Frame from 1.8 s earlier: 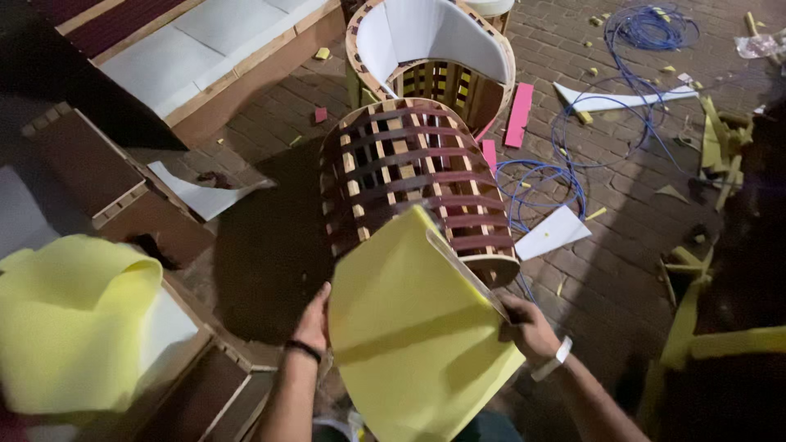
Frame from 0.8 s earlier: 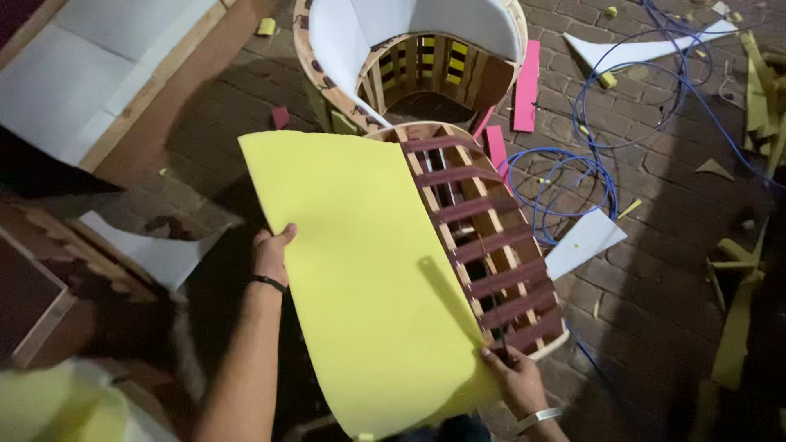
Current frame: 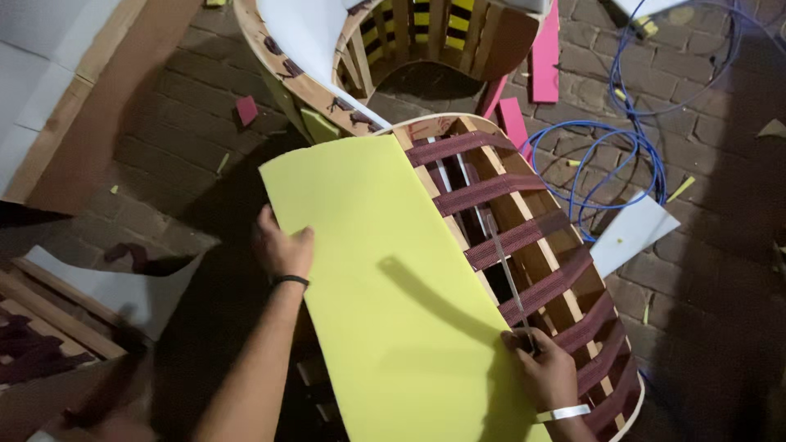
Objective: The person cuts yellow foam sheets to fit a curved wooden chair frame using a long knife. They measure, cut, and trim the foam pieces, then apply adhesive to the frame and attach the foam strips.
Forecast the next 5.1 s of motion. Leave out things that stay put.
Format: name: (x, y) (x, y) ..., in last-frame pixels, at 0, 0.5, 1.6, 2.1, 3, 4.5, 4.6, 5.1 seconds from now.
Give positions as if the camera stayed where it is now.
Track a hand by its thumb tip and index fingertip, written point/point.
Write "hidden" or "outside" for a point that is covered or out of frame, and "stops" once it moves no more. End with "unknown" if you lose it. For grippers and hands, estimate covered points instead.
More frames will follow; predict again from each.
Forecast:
large yellow foam sheet: (399, 307) (392, 295) (381, 308) (388, 309) (379, 289) (409, 286) (380, 282) (369, 281)
long knife: (508, 280) (501, 319) (535, 392) (569, 407) (471, 301) (409, 247) (389, 228) (348, 208)
left hand: (309, 230)/(271, 210) (408, 186)/(398, 152) (473, 300)/(483, 273) (511, 385)/(507, 342) outside/(517, 396) (336, 153)/(325, 136) (325, 161)/(323, 150) (326, 146)/(324, 139)
right hand: (515, 349)/(516, 335) (517, 388)/(514, 386) outside outside (482, 363)/(495, 343) (352, 285)/(374, 279) (330, 275)/(352, 271) (287, 246)/(319, 240)

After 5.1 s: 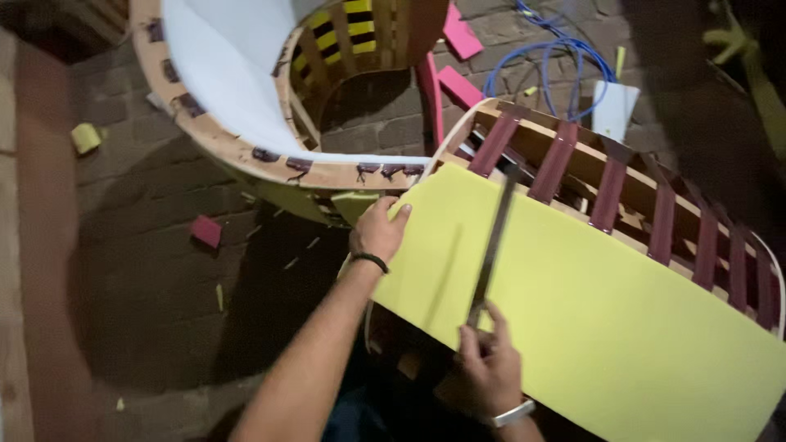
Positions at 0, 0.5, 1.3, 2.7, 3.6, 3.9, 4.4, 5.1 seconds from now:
large yellow foam sheet: (577, 307) (540, 307) (551, 323) (562, 313) (577, 312) (590, 320) (585, 330) (581, 363)
long knife: (491, 252) (443, 213) (393, 319) (497, 259) (497, 259) (511, 266) (545, 283) (590, 319)
small yellow foam wedge: hidden hidden (411, 266) (214, 260) stops
left hand: (412, 207)/(397, 201) (428, 213)/(421, 211) (406, 209)/(400, 212) (435, 257)/(420, 250) (426, 247)/(413, 243) (425, 254)/(413, 249) (442, 285)/(438, 258) (488, 349)/(457, 335)
right hand: (464, 330)/(487, 302) (411, 279)/(434, 253) (353, 381)/(381, 348) (554, 310)/(550, 295) (571, 300)/(560, 296) (581, 307)/(572, 300) (619, 327)/(613, 318) (669, 367)/(663, 355)

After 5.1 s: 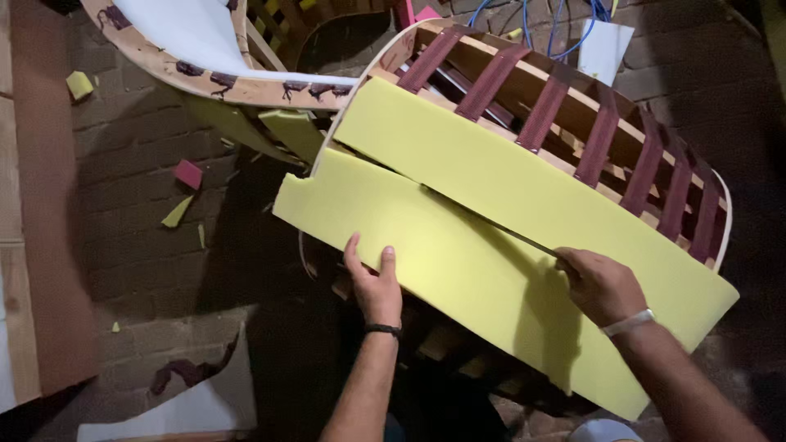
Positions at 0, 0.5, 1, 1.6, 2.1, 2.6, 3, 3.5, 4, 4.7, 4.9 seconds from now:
large yellow foam sheet: (479, 264) (470, 272) (479, 254) (494, 274) (502, 277) (511, 280) (514, 285) (528, 316) (540, 328) (569, 326) (562, 322)
long knife: (494, 223) (496, 229) (515, 221) (594, 262) (600, 264) (624, 282) (635, 286) (675, 316) (759, 338) (724, 269) (718, 278)
left hand: (387, 249)/(363, 238) (397, 281)/(385, 271) (460, 279)/(400, 276) (479, 298)/(420, 315) (529, 316)/(520, 341) (528, 317)/(514, 334) (525, 319)/(512, 333) (516, 343)/(490, 339) (518, 358)/(517, 380) (709, 269)/(722, 235) (710, 267)/(724, 235)
right hand: (564, 266)/(558, 254) (558, 271)/(555, 255) (589, 272)/(580, 261) (665, 310)/(658, 296) (676, 311)/(669, 298) (700, 327)/(693, 314) (718, 334)/(707, 322) (762, 373)/(744, 347) (754, 387)/(748, 374) (697, 338)/(717, 315) (686, 344)/(707, 322)

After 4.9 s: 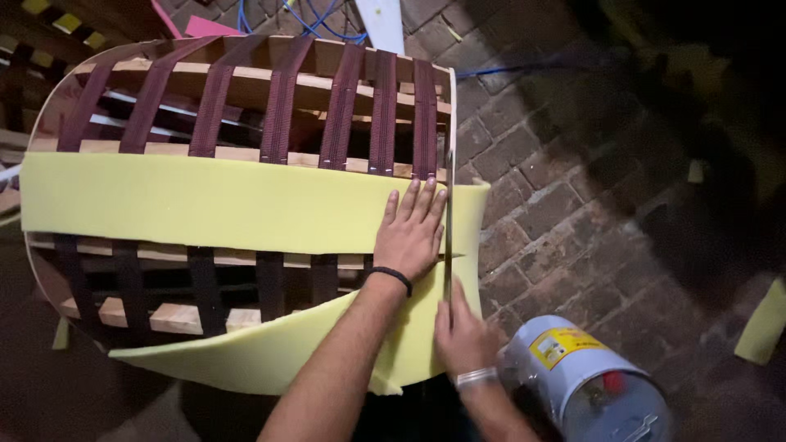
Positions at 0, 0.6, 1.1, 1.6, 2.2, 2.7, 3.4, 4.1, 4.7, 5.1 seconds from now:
large yellow foam sheet: (307, 350) (306, 354) (308, 349) (321, 342) (399, 429) outside outside outside hidden outside
long knife: (450, 233) (449, 261) (438, 312) (477, 139) (529, 249) (662, 207) outside outside outside outside
left hand: (439, 227)/(441, 191) (441, 228)/(440, 192) (439, 230)/(437, 193) (436, 229)/(437, 193) (434, 272)/(423, 243) outside (753, 187)/outside outside unknown
right hand: (440, 308)/(454, 279) (443, 348)/(455, 320) (437, 373)/(450, 348) (455, 209)/(465, 187) (523, 337)/(521, 330) (608, 308)/(608, 297) outside outside unknown

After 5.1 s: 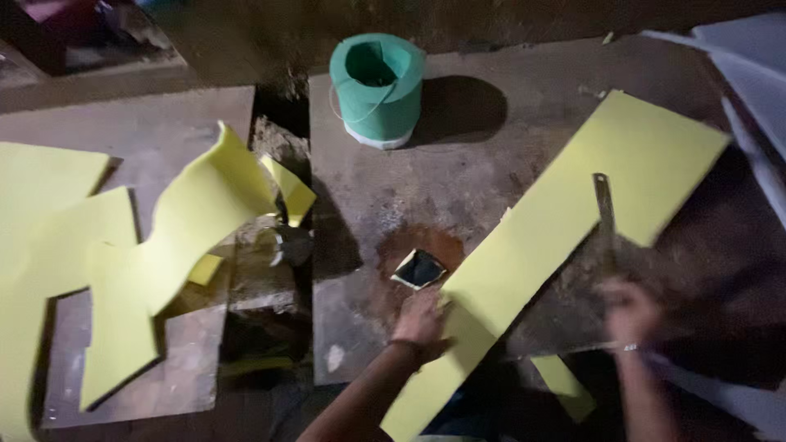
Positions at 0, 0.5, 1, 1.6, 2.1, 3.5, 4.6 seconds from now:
large yellow foam sheet: (547, 227) (544, 237) (404, 398) stops
long knife: (607, 233) (480, 256) stops
left hand: (457, 346)/(447, 304) (406, 332)/(401, 327) (379, 384)/(384, 388) outside/(261, 399) (265, 403)/(287, 385) outside/(207, 394) outside/(235, 431)
right hand: (620, 280)/(614, 284) (459, 322)/(481, 241) outside/(333, 322) outside/(231, 383) outside/(244, 371) outside/(201, 398) outside

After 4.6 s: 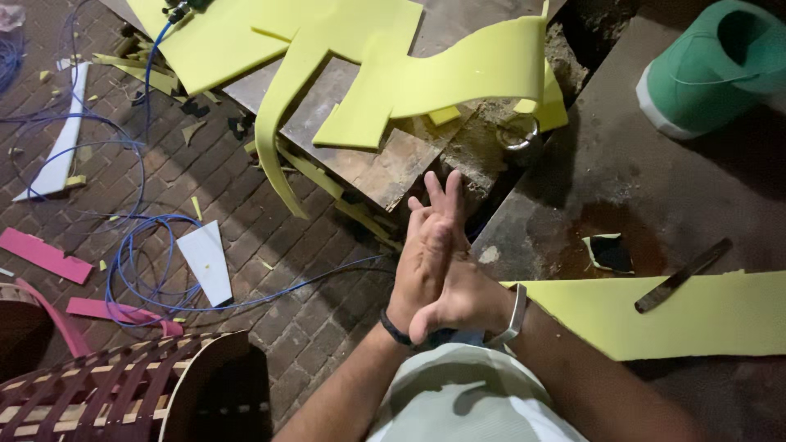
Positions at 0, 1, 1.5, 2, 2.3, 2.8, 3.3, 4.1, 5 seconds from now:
left hand: (441, 228)/(458, 221) (431, 277)/(441, 254) (391, 242)/(393, 237) (376, 228)/(371, 244) (346, 217)/(352, 212) (457, 234)/(453, 238) (459, 258)/(465, 250) (456, 246)/(464, 245) (438, 249)/(434, 253)
right hand: (418, 349)/(437, 205) (412, 309)/(389, 218) (416, 319)/(396, 209) (406, 295)/(409, 184) (427, 318)/(422, 187) (438, 317)/(445, 186) (474, 298)/(448, 194) (465, 304)/(448, 192) (418, 294)/(421, 204)

